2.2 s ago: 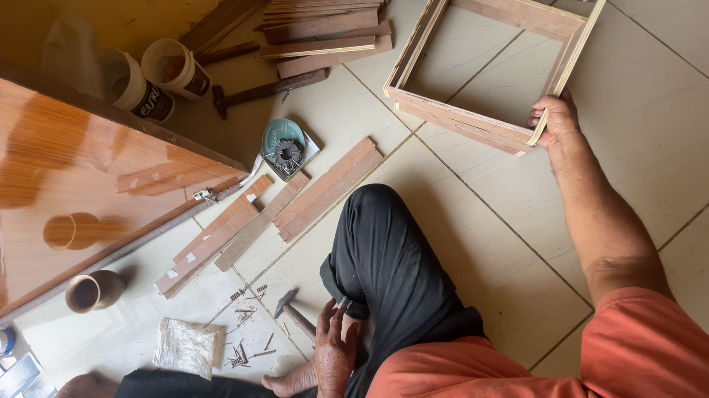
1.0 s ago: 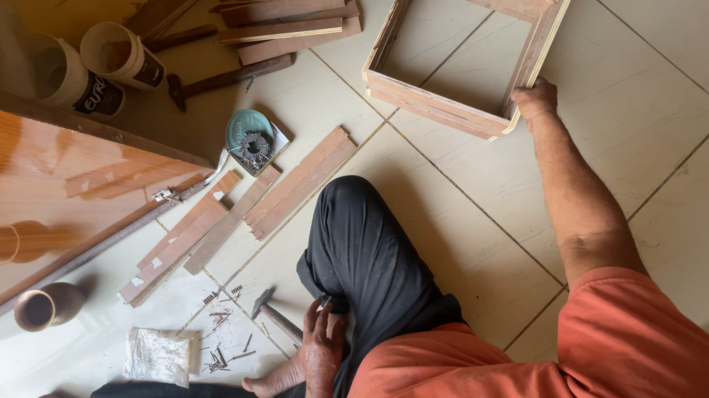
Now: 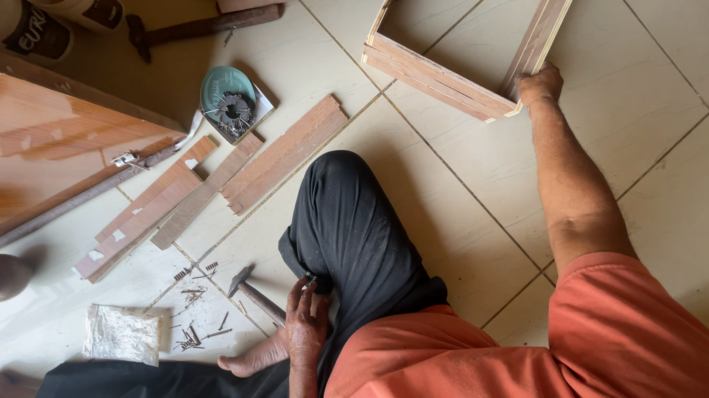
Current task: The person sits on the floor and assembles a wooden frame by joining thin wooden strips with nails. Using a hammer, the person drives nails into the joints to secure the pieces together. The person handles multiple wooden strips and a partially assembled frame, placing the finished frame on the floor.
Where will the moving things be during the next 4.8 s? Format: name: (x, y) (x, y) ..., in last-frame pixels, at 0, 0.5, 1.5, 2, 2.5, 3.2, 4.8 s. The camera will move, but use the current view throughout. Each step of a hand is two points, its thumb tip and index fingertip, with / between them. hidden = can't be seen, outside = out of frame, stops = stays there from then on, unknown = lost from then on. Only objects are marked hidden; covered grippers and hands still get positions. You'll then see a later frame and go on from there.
wooden frame: (465, 39) (473, 37) (481, 17) outside (455, 41) stops
left hand: (324, 299)/(313, 282) (316, 273)/(306, 259) (383, 54)/(386, 22) (376, 84)/(381, 48) (278, 316)/(259, 306) (279, 316)/(266, 302) (286, 293)/(252, 292)
right hand: (514, 71)/(524, 55) (512, 45)/(568, 14) (510, 3)/outside (498, 6)/outside unknown

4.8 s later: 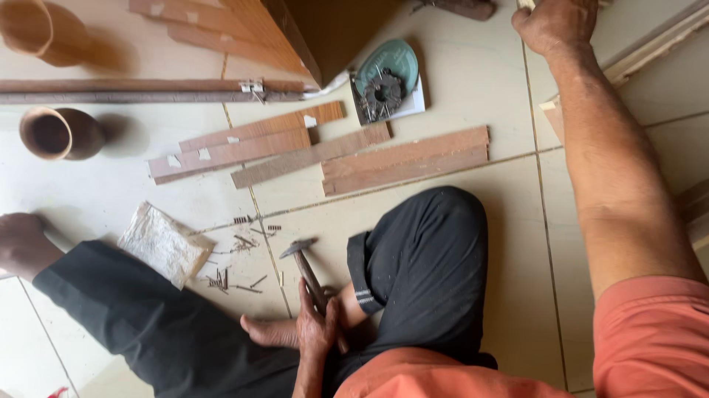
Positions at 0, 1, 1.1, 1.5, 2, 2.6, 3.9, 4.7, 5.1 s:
bunch of plywood strips: (530, 4) (345, 360) (340, 362) (337, 372) (348, 374) (344, 378) (339, 296) (405, 171) (406, 162)
left hand: (333, 300)/(299, 278) (269, 315)/(240, 290) (267, 317)/(240, 292) (270, 323)/(265, 299) (271, 329)/(272, 306) (262, 336)/(268, 307) (263, 300)/(253, 282) (304, 310)/(291, 292) (307, 308)/(294, 290)
right hand: (518, 17)/(545, 12) (380, 352)/(367, 320) (379, 357)/(365, 322) (373, 368)/(359, 324) (377, 362)/(370, 330) (376, 368)/(370, 338) (363, 269)/(346, 260) (412, 162)/(399, 139) (411, 157)/(400, 135)

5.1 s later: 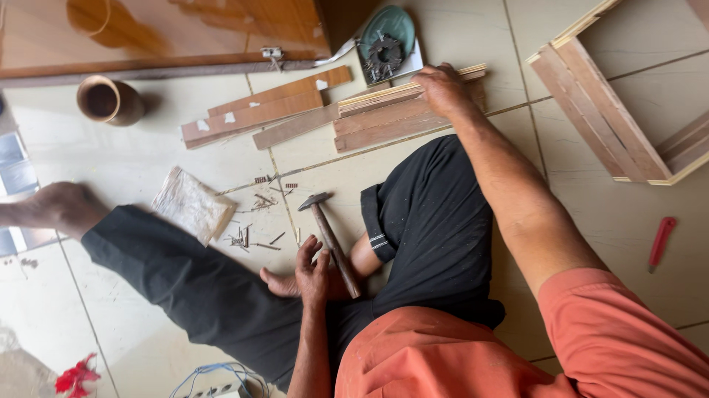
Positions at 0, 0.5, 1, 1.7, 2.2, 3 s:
bunch of plywood strips: (411, 90) (412, 90) (384, 97) (273, 162) (293, 246) (303, 259)
left hand: (326, 247)/(314, 234) (329, 244)/(316, 230) (335, 238)/(321, 227) (338, 248)/(319, 230) (281, 254)/(265, 240) (321, 268)/(286, 250)
right hand: (416, 94)/(405, 75) (415, 95)/(404, 77) (390, 105)/(380, 85) (280, 166)/(258, 148) (308, 243)/(290, 230) (367, 157)/(355, 132)

